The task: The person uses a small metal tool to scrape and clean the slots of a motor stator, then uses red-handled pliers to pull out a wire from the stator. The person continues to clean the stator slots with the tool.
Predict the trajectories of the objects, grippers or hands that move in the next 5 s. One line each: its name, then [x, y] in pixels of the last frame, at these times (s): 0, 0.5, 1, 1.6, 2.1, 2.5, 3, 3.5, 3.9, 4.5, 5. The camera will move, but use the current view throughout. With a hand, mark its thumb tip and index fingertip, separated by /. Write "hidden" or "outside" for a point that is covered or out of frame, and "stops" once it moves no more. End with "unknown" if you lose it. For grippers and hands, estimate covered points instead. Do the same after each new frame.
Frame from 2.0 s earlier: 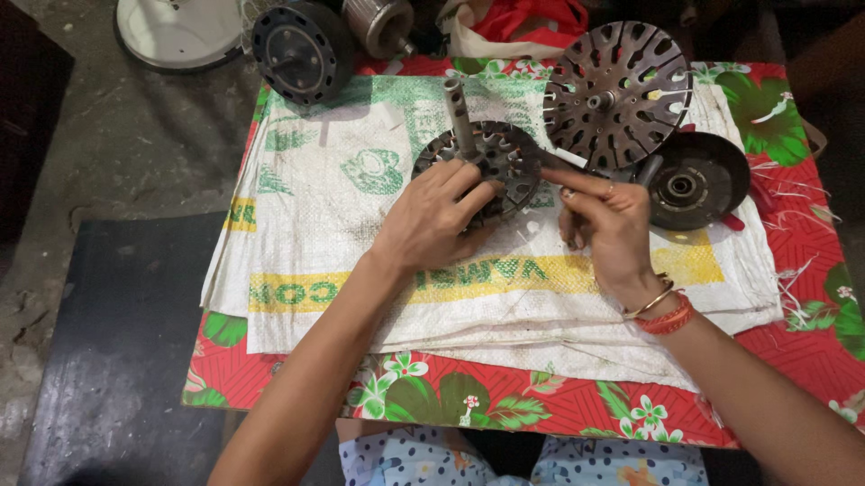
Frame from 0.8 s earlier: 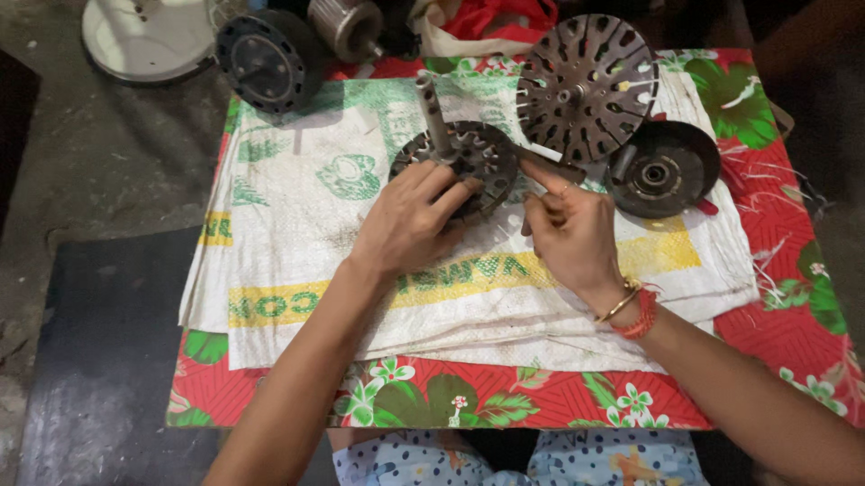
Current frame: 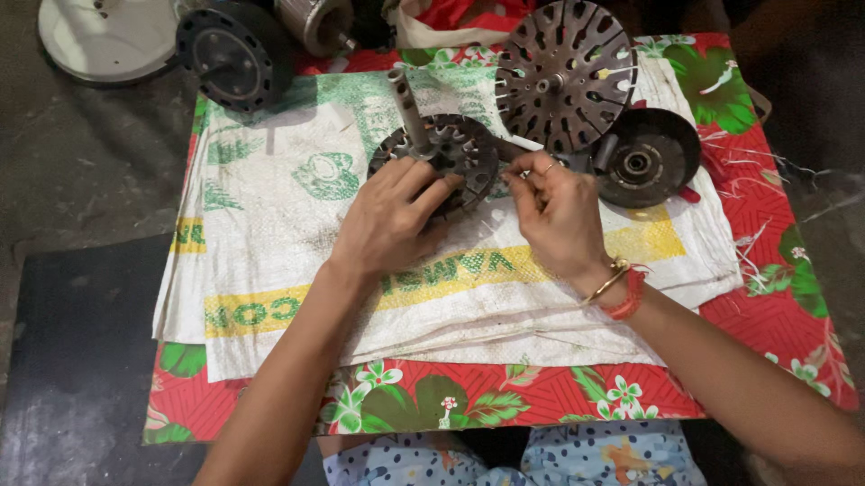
right hand: [512, 179]/[508, 175] [511, 169]/[509, 160] [508, 164]/[506, 160] [505, 169]/[474, 151] [486, 215]/[451, 157] [497, 214]/[457, 159] [492, 222]/[459, 158] [487, 224]/[466, 149] [503, 200]/[493, 195] [544, 163]/[529, 185] [566, 147]/[524, 155]

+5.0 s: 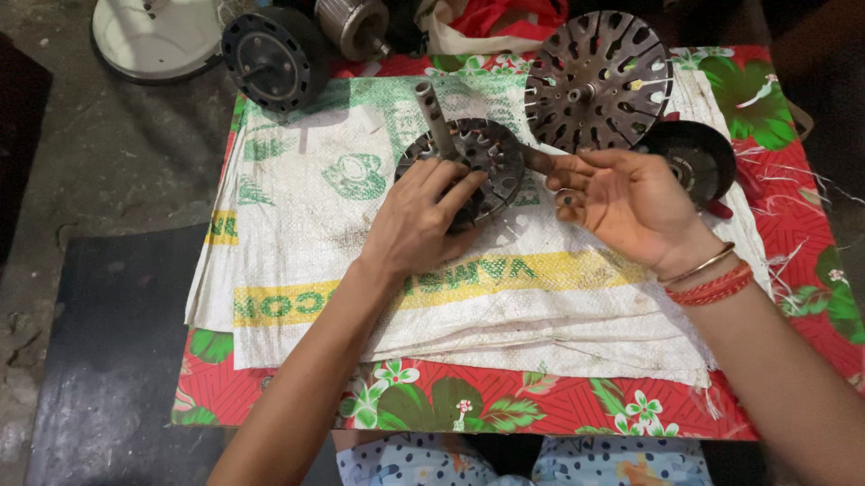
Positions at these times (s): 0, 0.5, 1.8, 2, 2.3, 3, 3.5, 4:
right hand: [595, 155]/[551, 162] [581, 174]/[552, 182] [568, 183]/[540, 184] [570, 186]/[546, 191] [574, 182]/[548, 192] [565, 176]/[535, 168] [538, 205]/[513, 169] [564, 185]/[533, 162]

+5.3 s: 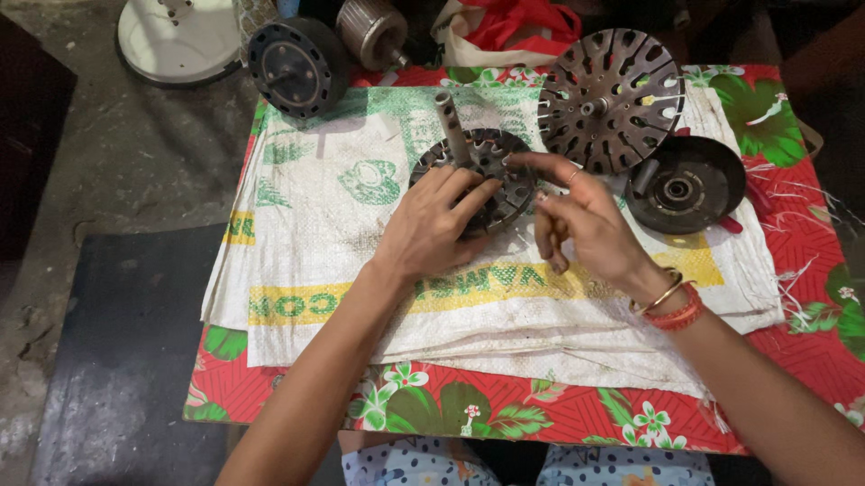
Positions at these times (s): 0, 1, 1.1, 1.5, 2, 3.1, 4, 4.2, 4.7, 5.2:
left hand: [483, 237]/[495, 182] [484, 238]/[491, 181] [486, 235]/[488, 184] [483, 235]/[500, 184] [487, 233]/[497, 183] [487, 228]/[498, 179] [489, 229]/[489, 185] [490, 229]/[491, 186] [506, 246]/[500, 182] [502, 228]/[502, 170]
right hand: [544, 197]/[514, 165] [527, 220]/[498, 177] [526, 220]/[499, 173] [526, 229]/[495, 171] [534, 218]/[537, 193] [531, 227]/[523, 215] [543, 243]/[532, 238] stops

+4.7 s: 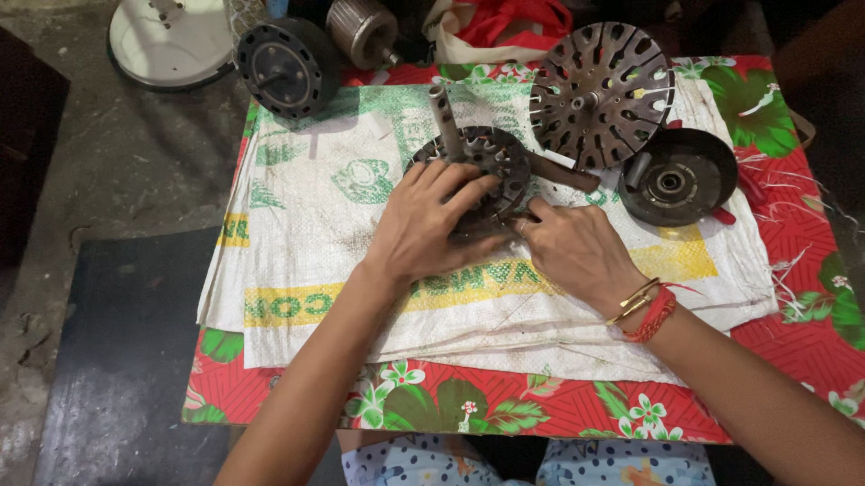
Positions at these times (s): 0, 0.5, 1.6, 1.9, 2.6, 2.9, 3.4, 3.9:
left hand: [499, 241]/[491, 178] [494, 224]/[493, 166] [460, 206]/[457, 145] [487, 216]/[460, 139] stops
right hand: [534, 239]/[524, 231] [535, 241]/[524, 233] [539, 241]/[529, 239] [538, 234]/[538, 238] [558, 195]/[546, 195] [547, 208]/[523, 200] [565, 202]/[547, 205] [562, 205]/[550, 219]

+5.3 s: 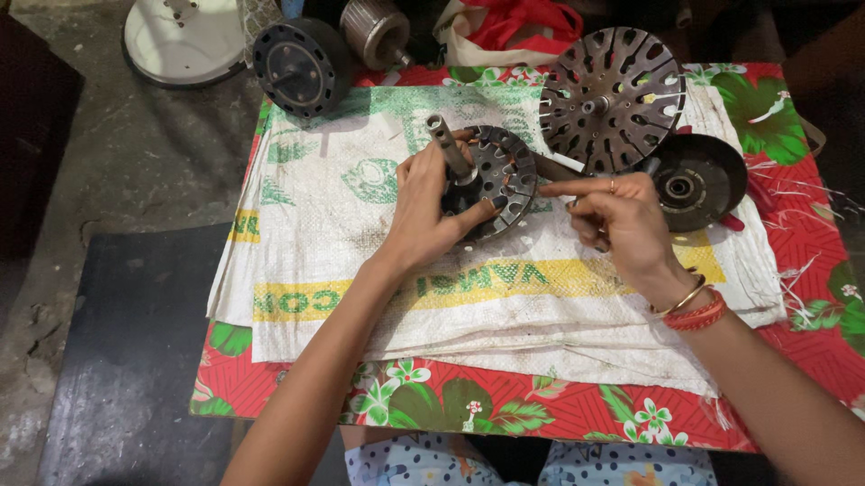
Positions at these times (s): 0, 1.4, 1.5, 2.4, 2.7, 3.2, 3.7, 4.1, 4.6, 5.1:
right hand: [580, 208]/[548, 196] [528, 234]/[506, 189] [527, 234]/[518, 188] [566, 198]/[546, 203] [557, 208]/[538, 206] [546, 223]/[526, 194] [547, 221]/[520, 191] [517, 244]/[498, 186] [522, 229]/[537, 183] [544, 223]/[545, 220]

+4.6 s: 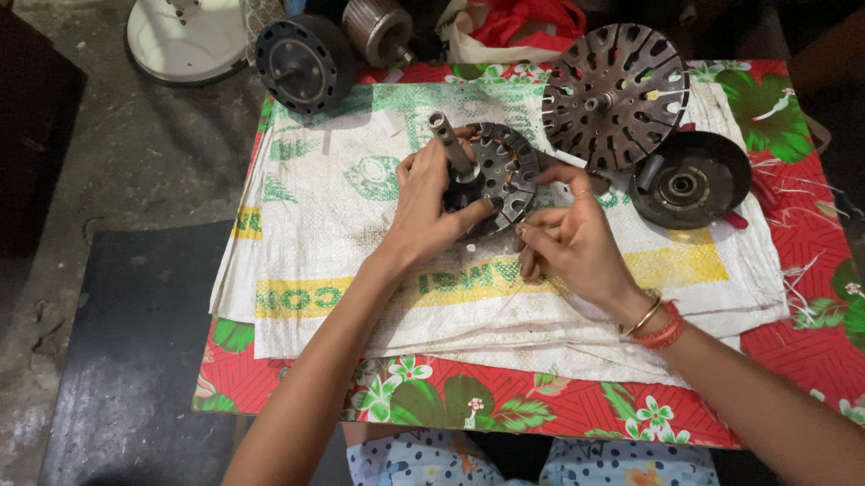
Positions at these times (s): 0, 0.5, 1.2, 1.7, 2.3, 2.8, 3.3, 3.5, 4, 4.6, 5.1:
left hand: [488, 213]/[469, 151] [488, 215]/[472, 141] [488, 215]/[472, 152] [488, 214]/[469, 130] [489, 214]/[468, 131] [490, 212]/[469, 131] [511, 208]/[466, 148] [496, 204]/[470, 139] [488, 202]/[470, 137] [486, 199]/[470, 153] [486, 191]/[470, 152]
right hand: [523, 228]/[538, 181] [544, 221]/[546, 219] [613, 173]/[574, 191] [611, 158]/[573, 161] [592, 187]/[562, 179] [547, 221]/[519, 174] [522, 242]/[492, 184] [521, 238]/[493, 181] [527, 224]/[541, 197] [538, 228]/[539, 221] [537, 228]/[530, 220]

